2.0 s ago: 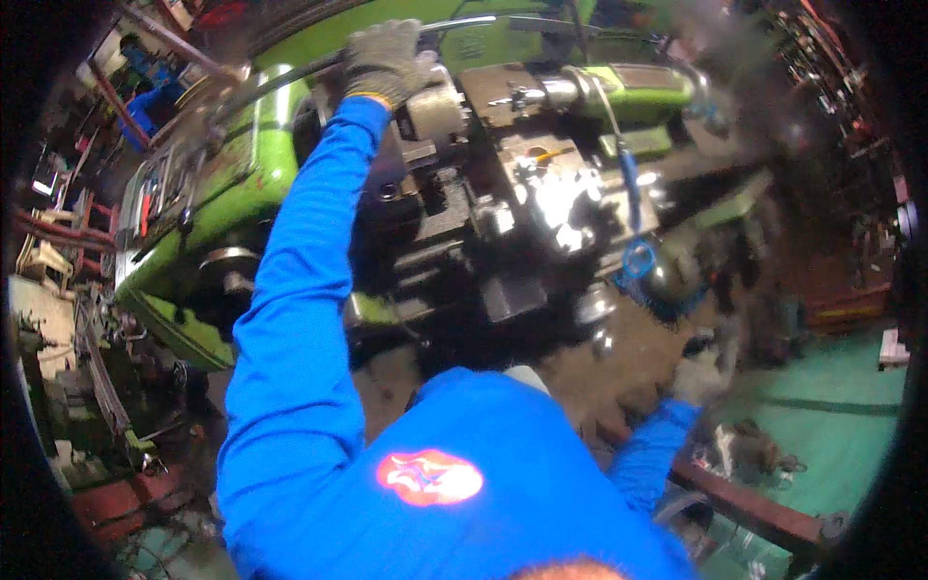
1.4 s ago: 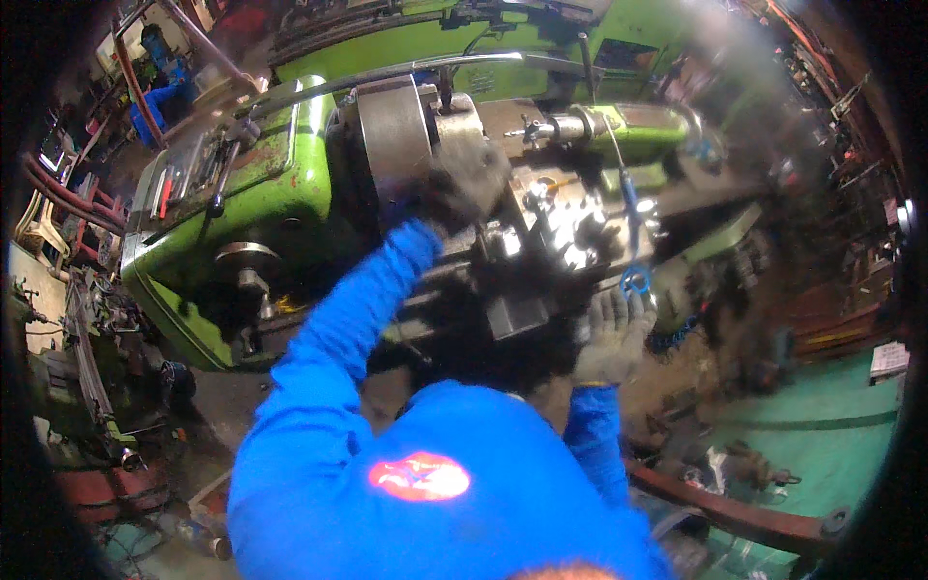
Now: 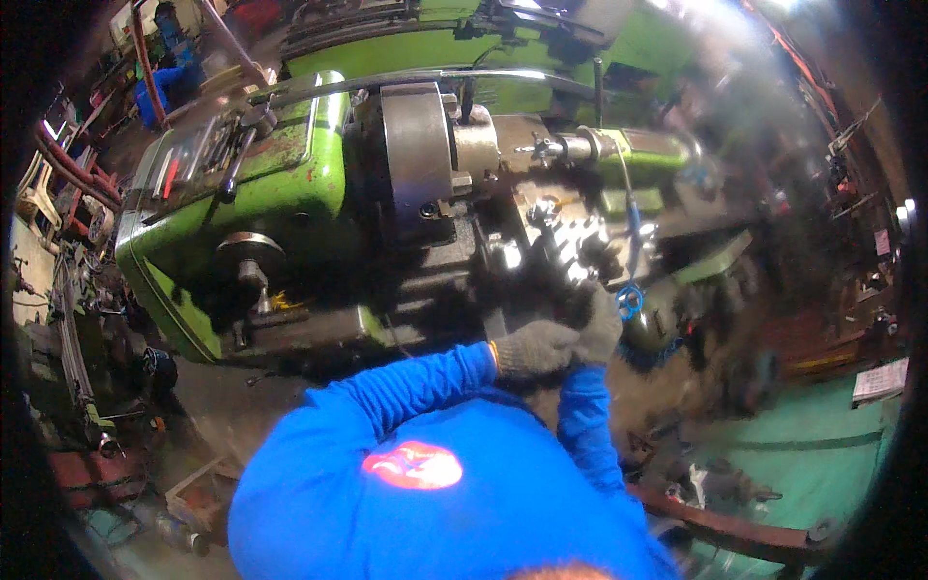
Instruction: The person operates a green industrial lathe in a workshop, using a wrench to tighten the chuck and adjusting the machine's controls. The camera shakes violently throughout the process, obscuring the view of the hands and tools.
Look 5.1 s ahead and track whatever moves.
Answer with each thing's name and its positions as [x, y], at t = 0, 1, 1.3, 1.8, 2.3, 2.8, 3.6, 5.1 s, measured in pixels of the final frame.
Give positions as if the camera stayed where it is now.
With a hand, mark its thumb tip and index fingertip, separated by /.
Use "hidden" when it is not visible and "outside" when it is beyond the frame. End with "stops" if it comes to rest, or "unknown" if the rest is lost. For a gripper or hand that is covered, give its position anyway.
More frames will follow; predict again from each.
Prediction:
long-handled steel chuck wrench: [409, 77] [419, 79] [408, 52] [400, 48] [362, 69] [370, 77] [369, 82] [401, 81]
left hand: [583, 360]/[569, 358] [494, 102]/[479, 83] [466, 70]/[447, 58] [453, 62]/[430, 51] [443, 72]/[421, 62] [451, 74]/[427, 67] [453, 79]/[435, 75] [484, 79]/[458, 73]
right hand: [585, 299]/[589, 282] [638, 355]/[633, 346] [668, 421]/[663, 410] outside outside [716, 520]/[716, 522] [710, 470]/[710, 470] [724, 456]/[727, 452]

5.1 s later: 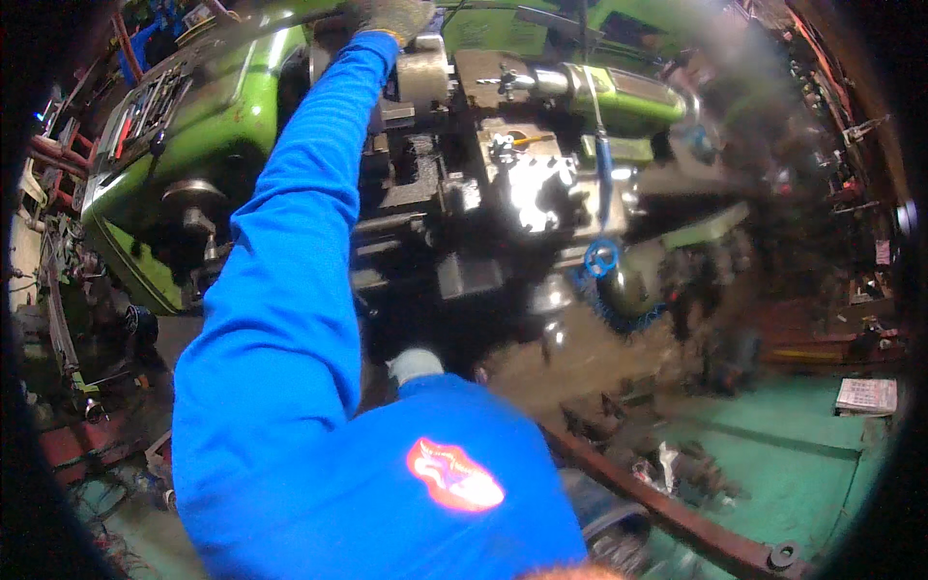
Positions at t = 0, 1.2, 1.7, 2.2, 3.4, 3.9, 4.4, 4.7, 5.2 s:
long-handled steel chuck wrench: [345, 12] [313, 23] [317, 20] [332, 16] [327, 11] stops
small metal sleeve workpiece: hidden hidden [441, 191] [425, 193] [413, 158] [446, 173] [449, 167] [452, 164] [442, 164]
left hand: [432, 1]/outside [415, 13]/[391, 10] [429, 9]/[404, 4] [434, 9]/[414, 5] [424, 3]/[397, 2] stops
right hand: [695, 443]/[699, 439] [442, 202]/[449, 182] [422, 194]/[428, 180] [409, 199]/[420, 185] [414, 172]/[421, 158] [462, 189]/[450, 172] [459, 189]/[445, 162] [461, 188]/[446, 160] [427, 189]/[435, 168]

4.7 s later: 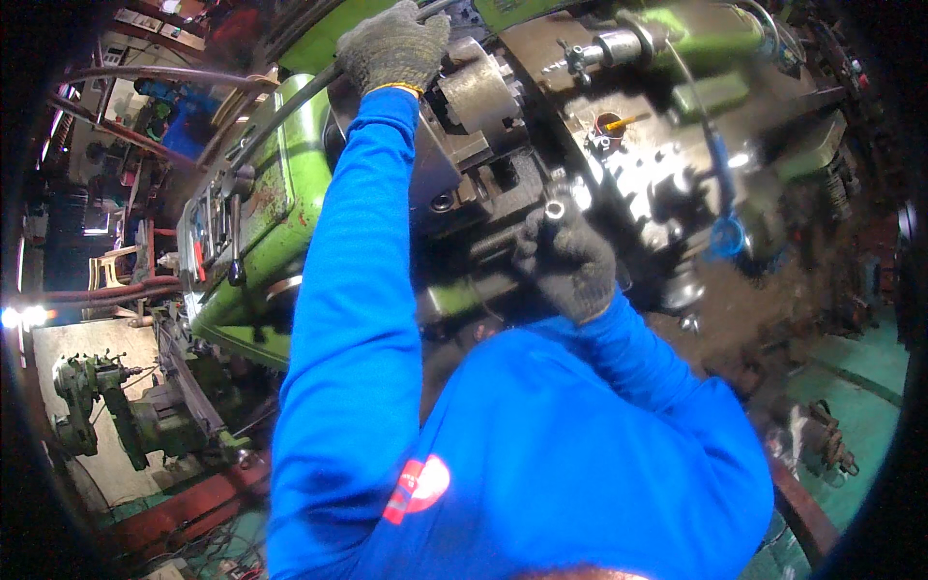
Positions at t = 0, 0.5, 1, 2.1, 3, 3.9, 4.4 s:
long-handled steel chuck wrench: [331, 74] [328, 75] [328, 76] [340, 67] [368, 55] [361, 72] [352, 67]
small metal sleeve workpiece: [554, 212] [542, 208] [539, 202] [533, 247] [554, 255] hidden hidden
left hand: [445, 15]/[417, 22] [441, 16]/[409, 22] [437, 20]/[407, 25] [446, 14]/[421, 16] [461, 12]/[442, 12] [430, 33]/[407, 30] [437, 28]/[415, 32]
right hand: [572, 241]/[546, 207] [534, 243]/[536, 213] [541, 236]/[546, 216] [531, 277]/[530, 244] [551, 286]/[555, 254] [736, 73]/[726, 54] [626, 113]/[621, 105]

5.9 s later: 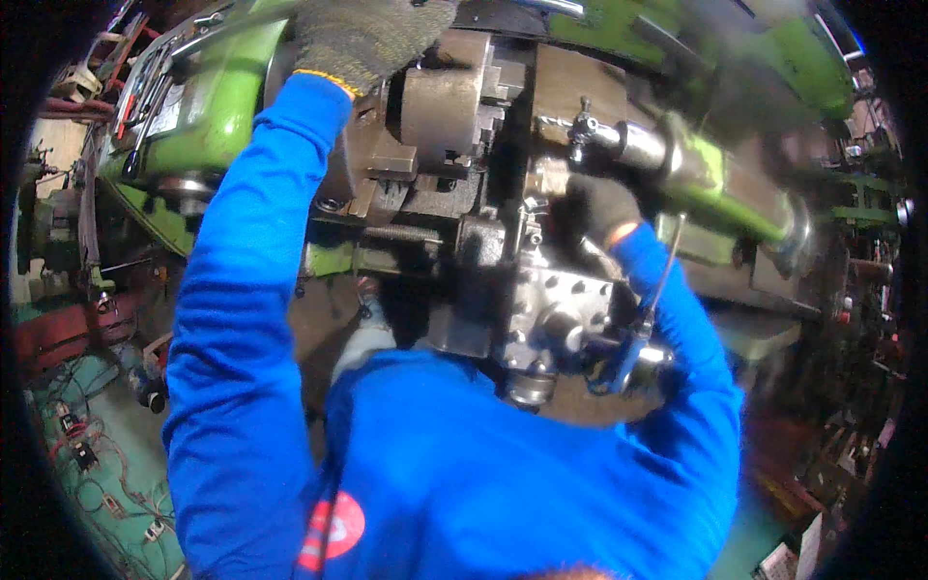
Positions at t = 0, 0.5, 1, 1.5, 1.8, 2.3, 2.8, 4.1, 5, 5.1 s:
long-handled steel chuck wrench: [312, 7] [309, 9] outside outside outside outside [329, 24] [340, 10] outside [374, 83]
small metal sleeve workpiece: hidden hidden hidden [465, 192] [462, 194] [492, 178] [550, 149] [506, 117] [511, 103] [513, 100]
left hand: [439, 6]/outside [444, 5]/outside [470, 5]/outside outside outside outside [448, 39]/[434, 26] [445, 26]/[433, 7] outside [473, 13]/outside
right hand: [567, 206]/[573, 192] [585, 202]/[600, 191] [766, 259]/[770, 251] [476, 214]/[476, 205] [449, 217]/[467, 201] [472, 180]/[493, 173] [532, 135]/[555, 136] [523, 113]/[538, 103] [525, 99]/[542, 99] [527, 103]/[543, 105]

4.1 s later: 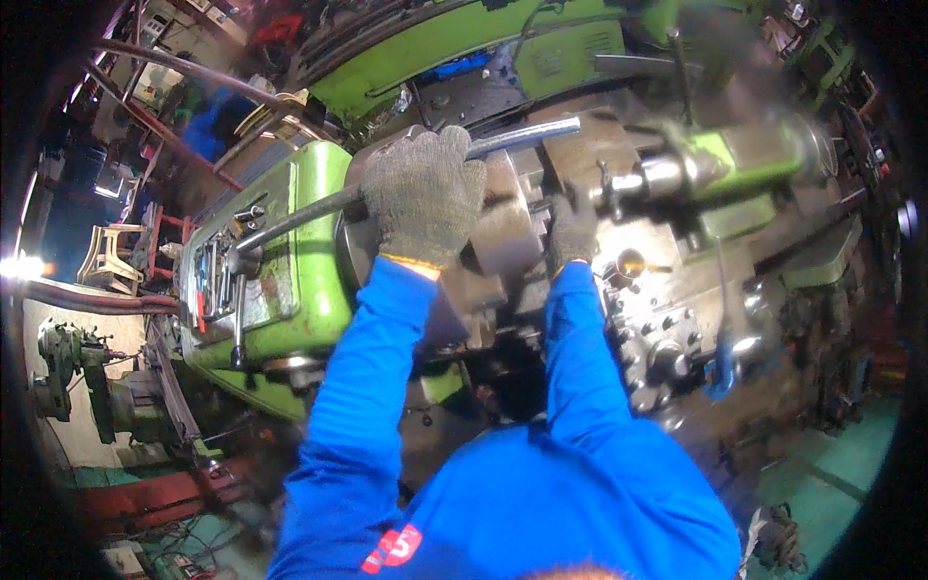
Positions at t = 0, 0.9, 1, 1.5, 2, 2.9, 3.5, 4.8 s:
long-handled steel chuck wrench: [384, 186] [431, 142] [434, 231] [540, 226] [556, 147] [554, 157] [461, 290] [431, 244]
small metal sleeve workpiece: [545, 207] [542, 191] [542, 187] hidden hidden [541, 213] [533, 212] [541, 216]
left hand: [474, 167]/[457, 156] [473, 121]/[437, 109] [484, 141]/[471, 108] [485, 144]/[497, 121] [497, 114]/[468, 143] [482, 137]/[464, 146] [471, 139]/[496, 88] [477, 179]/[465, 144]

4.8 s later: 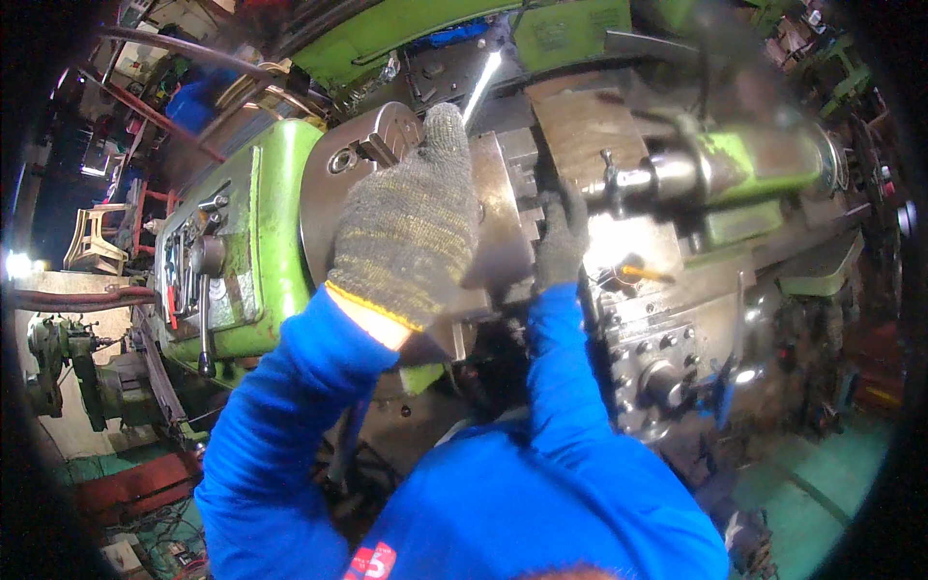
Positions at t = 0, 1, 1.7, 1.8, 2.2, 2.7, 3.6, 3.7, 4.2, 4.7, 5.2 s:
long-handled steel chuck wrench: [399, 254] [396, 268] [379, 240] [375, 237] [366, 215] [357, 204] [355, 199] [358, 192] [343, 196] [405, 102] [423, 130]
left hand: [457, 175]/[444, 131] [454, 175]/[442, 124] [444, 159]/[434, 95] [448, 148]/[430, 89] [435, 125]/[426, 95] [422, 137]/[415, 125] [460, 118]/[456, 78] [466, 115]/[460, 76] [497, 128]/[468, 102] [493, 146]/[504, 118] [439, 170]/[440, 114]
right hand: [550, 202]/[561, 181] [577, 200]/[593, 188] [555, 197]/[561, 184] [553, 199]/[560, 184] [548, 211]/[558, 180] [548, 203]/[555, 184] stops

